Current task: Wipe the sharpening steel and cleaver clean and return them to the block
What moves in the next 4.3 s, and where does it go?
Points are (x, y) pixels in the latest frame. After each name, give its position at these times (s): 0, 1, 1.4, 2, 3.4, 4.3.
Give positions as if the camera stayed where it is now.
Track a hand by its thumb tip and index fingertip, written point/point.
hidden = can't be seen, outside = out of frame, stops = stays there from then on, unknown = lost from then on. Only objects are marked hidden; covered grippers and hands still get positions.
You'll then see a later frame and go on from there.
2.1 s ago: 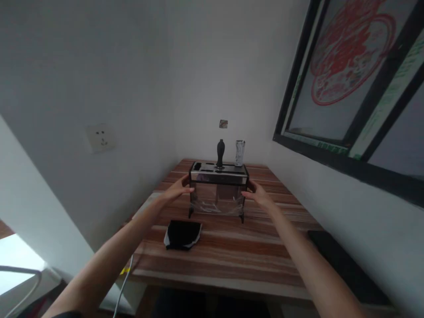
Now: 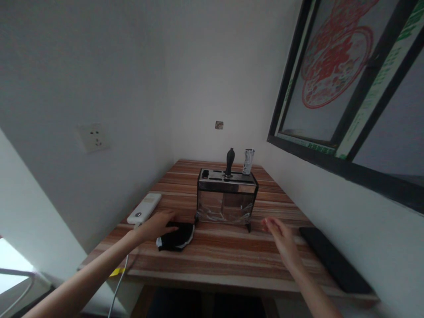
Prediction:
black and white cloth: (178, 236) (226, 252) (222, 254) (222, 249) stops
black-handled sharpening steel: (229, 166) (229, 166) (229, 166) (231, 168) (227, 169) (226, 139)
left hand: (178, 228)/(179, 221) (221, 242)/(224, 235) (221, 234)/(228, 230) (230, 174)/(234, 174) (227, 156)/(224, 161) (225, 108)/(219, 113)
right hand: (268, 220)/(265, 222) (242, 232)/(241, 240) (227, 243)/(231, 236) (232, 244)/(236, 240) (234, 242)/(234, 239) (233, 242)/(232, 239)

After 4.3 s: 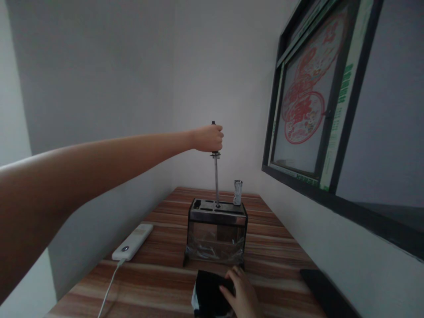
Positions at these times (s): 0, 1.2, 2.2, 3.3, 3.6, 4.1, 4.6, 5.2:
black and white cloth: (211, 294) (230, 296) (220, 291) (217, 296) (221, 291) (223, 284) (239, 269) (261, 243)
black-handled sharpening steel: (216, 171) (205, 270) (218, 287) (230, 295) (236, 288) (236, 281) (229, 295) (233, 292)
left hand: (215, 146)/(210, 150) (208, 309)/outside outside/(211, 317) outside outside outside outside outside
right hand: (226, 286)/(225, 283) (238, 290)/(241, 279) (232, 286)/(230, 278) (210, 309)/(213, 296) (216, 296)/(217, 287) (218, 287)/(220, 278) (236, 270)/(238, 265) (262, 240)/(263, 236)

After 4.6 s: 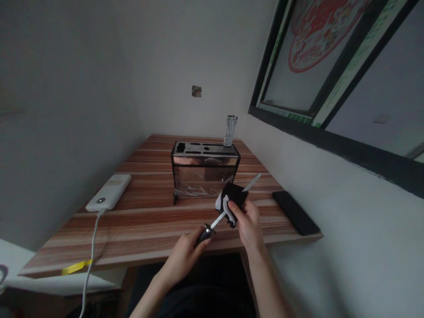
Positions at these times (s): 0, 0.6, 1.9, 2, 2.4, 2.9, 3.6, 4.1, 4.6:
black and white cloth: (231, 201) (254, 179) (209, 214) (210, 214) (216, 210) (237, 193) (258, 176) (229, 197) (211, 214)
black-handled sharpening steel: (219, 218) (223, 216) (217, 206) (218, 208) (219, 209) (221, 216) (223, 217) (218, 215) (217, 210)
right hand: (229, 203)/(229, 199) (256, 176)/(255, 173) (202, 222)/(205, 212) (203, 221)/(206, 211) (210, 214)/(211, 207) (232, 196)/(232, 194) (262, 173)/(259, 173) (227, 198)/(227, 198) (204, 220)/(207, 212)

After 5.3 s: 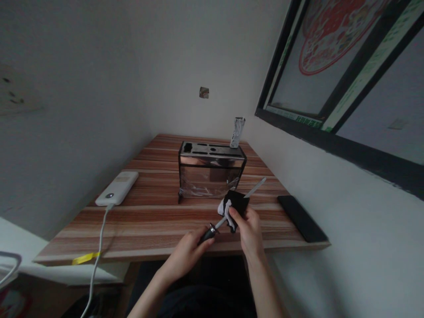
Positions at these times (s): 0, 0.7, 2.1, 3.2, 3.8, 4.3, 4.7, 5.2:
black and white cloth: (234, 207) (263, 185) (216, 214) (260, 193) (266, 189) (222, 209) (218, 216) (226, 215)
black-handled sharpening steel: (224, 219) (227, 218) (222, 209) (228, 221) (228, 222) (221, 216) (224, 214) (226, 217)
right hand: (229, 208)/(229, 208) (265, 181)/(263, 181) (209, 220)/(211, 210) (259, 192)/(258, 191) (266, 187)/(264, 185) (216, 214)/(218, 208) (210, 224)/(214, 211) (221, 218)/(223, 211)

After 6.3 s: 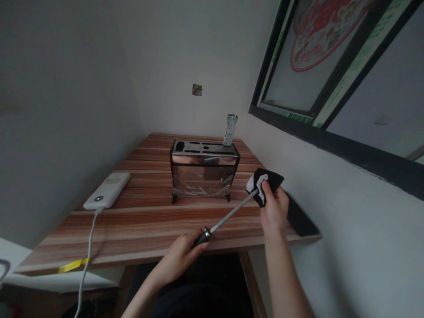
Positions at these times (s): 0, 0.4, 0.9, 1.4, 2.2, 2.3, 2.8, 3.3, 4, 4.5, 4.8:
black and white cloth: (264, 184) (235, 196) (212, 215) (216, 214) (249, 192) (252, 189) (261, 183) (226, 202) (215, 215) (235, 201) (253, 189)
black-handled sharpening steel: (222, 221) (218, 217) (218, 212) (219, 213) (222, 219) (222, 219) (222, 219) (216, 217) (219, 212) (220, 218) (222, 219)
left hand: (206, 244)/(208, 242) (206, 240)/(207, 240) (206, 239)/(208, 232) (206, 238)/(209, 234) (207, 242)/(208, 243) (207, 242)/(208, 242) (206, 243)/(209, 239) (206, 238)/(208, 237) (206, 239)/(210, 232) (207, 240)/(209, 238) (207, 242)/(209, 239)
right hand: (264, 182)/(263, 180) (233, 197)/(232, 195) (204, 224)/(208, 210) (210, 217)/(212, 210) (247, 191)/(246, 190) (251, 188)/(250, 187) (263, 181)/(259, 180) (223, 203)/(222, 201) (209, 219)/(211, 210) (231, 202)/(232, 199) (252, 188)/(251, 186)

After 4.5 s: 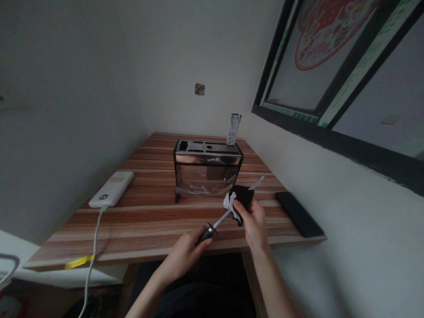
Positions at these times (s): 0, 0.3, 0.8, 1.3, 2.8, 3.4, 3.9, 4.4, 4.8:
black and white cloth: (238, 201) (256, 189) (265, 187) (236, 200) (241, 197) (264, 182) (245, 190) (213, 214) (214, 214)
black-handled sharpening steel: (223, 217) (225, 218) (226, 221) (221, 217) (223, 217) (225, 218) (222, 216) (216, 208) (217, 209)
right hand: (234, 202)/(235, 199) (255, 188)/(254, 186) (267, 185)/(263, 185) (233, 201)/(233, 198) (237, 196)/(238, 192) (263, 179)/(263, 177) (244, 188)/(244, 185) (205, 220)/(208, 205) (206, 219)/(209, 207)

